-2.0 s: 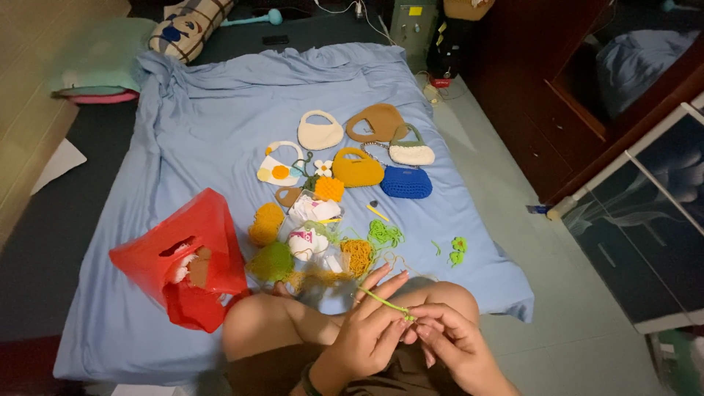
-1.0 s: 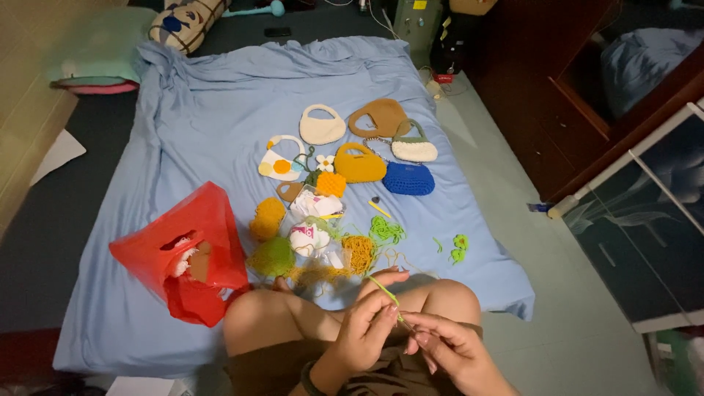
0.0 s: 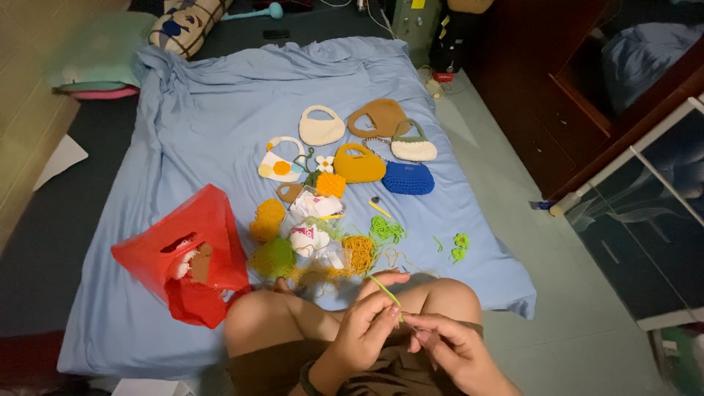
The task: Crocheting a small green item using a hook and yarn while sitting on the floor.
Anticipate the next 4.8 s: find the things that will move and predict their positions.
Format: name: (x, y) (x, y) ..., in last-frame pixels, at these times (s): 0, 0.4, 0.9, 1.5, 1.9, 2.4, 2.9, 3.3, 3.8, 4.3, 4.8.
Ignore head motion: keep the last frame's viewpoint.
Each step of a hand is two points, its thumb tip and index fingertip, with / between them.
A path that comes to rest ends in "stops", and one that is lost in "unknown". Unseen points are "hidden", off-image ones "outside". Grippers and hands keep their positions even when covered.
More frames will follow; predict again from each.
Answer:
yellow-handled crochet hook: (420, 334) (420, 336) (424, 337) (420, 328) (422, 330) (423, 333) (421, 333) (422, 333) (426, 327) (428, 338) (437, 337)
small green crochet piece with yarn: (400, 316) (402, 319) (409, 324) (406, 310) (404, 313) (404, 318) (405, 321) (402, 321) (405, 319) (408, 324) (418, 316)
left hand: (397, 313)/(394, 327) (396, 313)/(395, 329) (400, 325)/(404, 327) (398, 311)/(404, 320) (394, 309)/(401, 321) (397, 308)/(416, 304) (402, 309)/(398, 321) (399, 307)/(393, 320) (402, 307)/(400, 317) (407, 309)/(411, 316) (407, 307)/(411, 325)
right hand: (425, 340)/(407, 320) (425, 341)/(407, 323) (426, 337)/(413, 321) (421, 325)/(412, 297) (422, 333)/(418, 299) (422, 338)/(408, 315) (421, 341)/(417, 326) (427, 344)/(417, 333) (436, 347)/(425, 330) (437, 351)/(424, 340) (439, 333)/(423, 311)

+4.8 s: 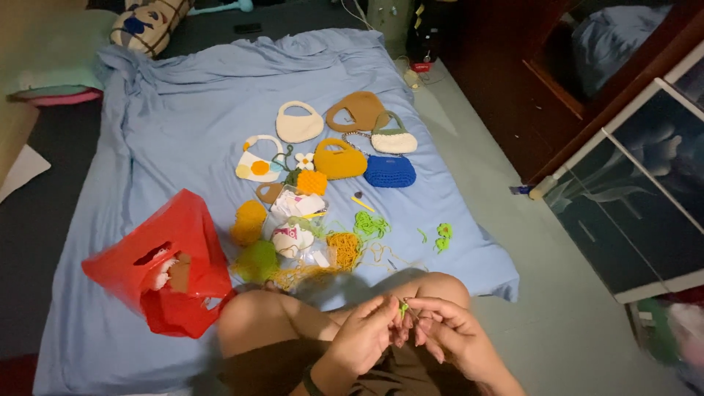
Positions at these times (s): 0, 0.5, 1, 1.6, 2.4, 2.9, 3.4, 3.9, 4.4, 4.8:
yellow-handled crochet hook: (422, 328) (428, 330) (424, 324) (421, 326) (431, 317) (428, 297) (409, 289) (407, 331) (393, 322) (394, 320)
small green crochet piece with yarn: (404, 308) (408, 310) (403, 311) (400, 312) (399, 317) (387, 309) (386, 312) (361, 301) (373, 306) (376, 308)
left hand: (392, 300)/(397, 317) (400, 309)/(398, 319) (394, 302)/(396, 313) (397, 299)/(400, 306) (387, 304)/(397, 315) (376, 304)/(381, 326) (376, 309)/(383, 325) (351, 289)/(358, 290) (367, 296)/(381, 295) (370, 298)/(382, 300)
right hand: (424, 323)/(408, 303) (430, 322)/(411, 305) (424, 325)/(407, 305) (422, 330)/(406, 310) (413, 326)/(409, 281) (408, 297)/(402, 293) (417, 298)/(394, 289) (407, 341)/(407, 324) (396, 328)/(376, 293) (396, 327)/(373, 296)

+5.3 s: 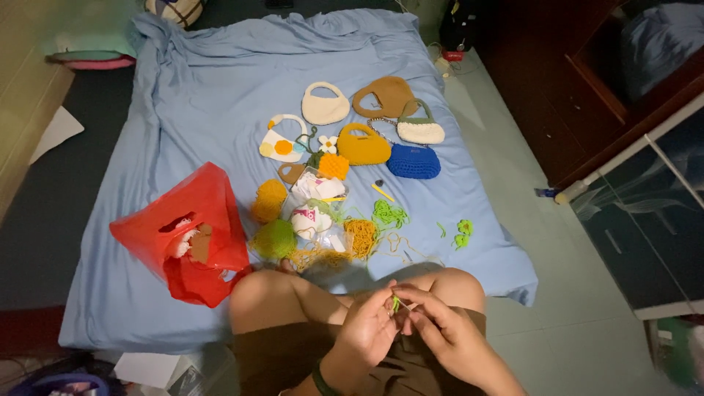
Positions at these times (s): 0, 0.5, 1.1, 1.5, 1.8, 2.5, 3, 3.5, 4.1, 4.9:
yellow-handled crochet hook: (414, 314) (419, 316) (426, 343) (428, 356) (423, 347) (422, 328) (419, 323) (423, 321) (425, 316) (437, 315)
small green crochet piece with yarn: (395, 301) (400, 302) (405, 327) (400, 331) (400, 307) (407, 311) (398, 308) (393, 307) (407, 306) (423, 309)
left hand: (389, 287)/(399, 289) (394, 293)/(396, 301) (410, 330)/(394, 330) (410, 327)/(423, 308) (402, 312)/(397, 311) (402, 313)/(404, 317) (387, 294)/(402, 306) (384, 291)/(395, 303) (397, 300)/(403, 319) (412, 316)/(417, 328)
right hand: (417, 322)/(397, 292) (418, 326)/(402, 294) (424, 342)/(412, 331) (420, 348)/(405, 328) (414, 325)/(402, 302) (421, 329)/(410, 301) (422, 330)/(414, 297) (425, 330)/(416, 297) (428, 319)/(409, 302) (425, 322)/(417, 303)

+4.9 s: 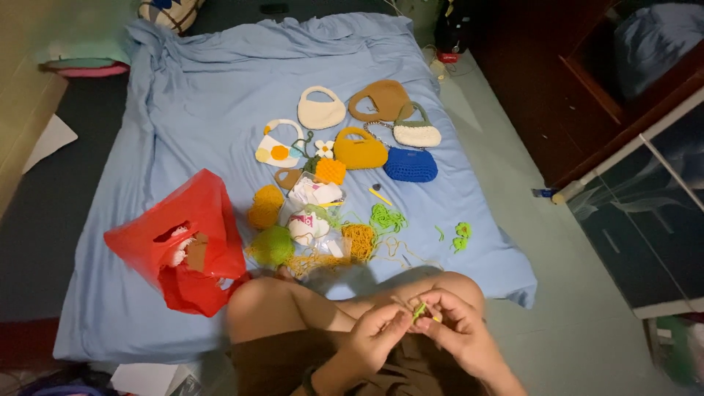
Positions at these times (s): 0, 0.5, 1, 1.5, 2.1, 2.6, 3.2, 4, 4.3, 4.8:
yellow-handled crochet hook: (433, 317) (440, 315) (438, 321) (435, 318) (434, 322) (431, 318) (429, 325) (431, 327) (428, 328) (428, 333)
small green crochet piece with yarn: (419, 311) (425, 326) (415, 310) (411, 310) (413, 311) (414, 310) (408, 308) (407, 314) (406, 313) (401, 317)
left hand: (408, 318)/(414, 330) (403, 341)/(400, 324) (411, 322)/(415, 305) (406, 322)/(419, 299) (403, 318)/(413, 310) (408, 318)/(417, 305) (399, 318)/(410, 295) (401, 323)/(412, 292) (398, 320)/(411, 300) (393, 313)/(409, 296)
right hand: (421, 324)/(413, 306) (430, 319)/(422, 316) (417, 320)/(412, 318) (418, 321)/(413, 315) (420, 324)/(418, 318) (421, 323)/(415, 317) (426, 328)/(415, 306) (431, 334)/(412, 313) (430, 335)/(410, 317) (436, 343)/(411, 322)

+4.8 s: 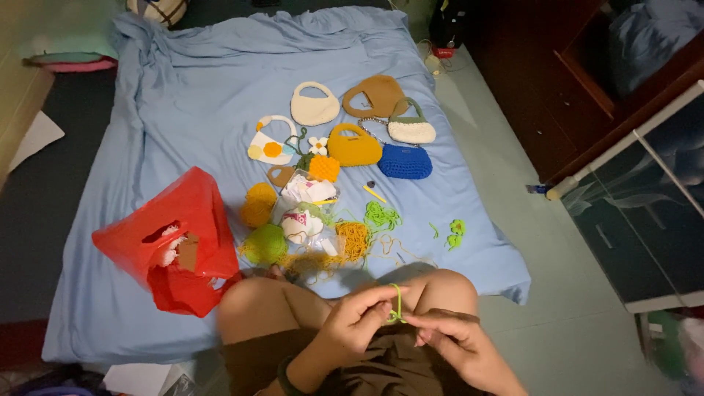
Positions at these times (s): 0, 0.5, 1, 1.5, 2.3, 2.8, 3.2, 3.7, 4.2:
yellow-handled crochet hook: (422, 331) (417, 319) (421, 318) (427, 318) (428, 322) (427, 330) (424, 316) (431, 314) (434, 327)
small green crochet piece with yarn: (395, 316) (399, 302) (397, 301) (403, 302) (406, 307) (407, 301) (404, 303) (399, 307) (403, 321)
left hand: (387, 312)/(403, 294) (395, 313)/(407, 282) (390, 310)/(398, 276) (394, 313)/(407, 288) (401, 316)/(417, 296) (408, 314)/(410, 307) (396, 314)/(411, 293) (388, 308)/(407, 296) (392, 317)/(411, 311)
right hand: (431, 340)/(406, 320) (418, 324)/(403, 308) (423, 327)/(405, 302) (435, 319)/(414, 298) (437, 326)/(411, 308) (424, 316)/(411, 302) (423, 321)/(413, 304) (431, 326)/(420, 311) (449, 337)/(428, 324)

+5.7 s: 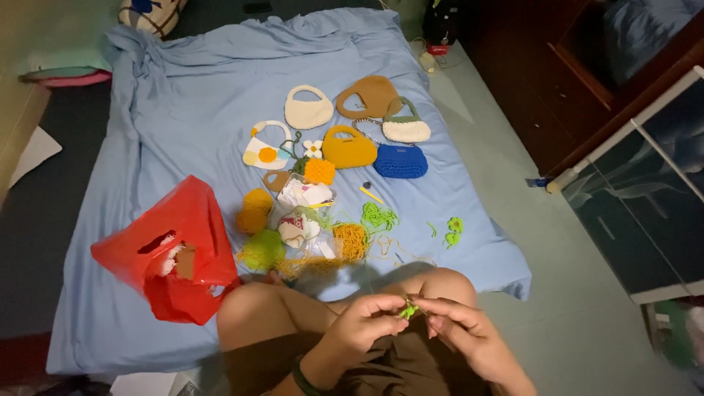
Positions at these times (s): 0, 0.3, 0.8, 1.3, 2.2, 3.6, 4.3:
small green crochet piece with yarn: (408, 311) (403, 311) (404, 298) (396, 305) (407, 314) (402, 310) (409, 307)
left hand: (401, 324)/(404, 326) (393, 312)/(410, 299) (402, 311)/(408, 280) (379, 305)/(399, 283) (397, 316)/(413, 298) (398, 326)/(412, 297) (407, 323)/(411, 318)
right hand: (436, 321)/(415, 303) (444, 338)/(412, 313) (425, 322)/(414, 313) (439, 338)/(410, 307) (446, 334)/(413, 307) (437, 324)/(428, 311) (434, 325)/(420, 306)

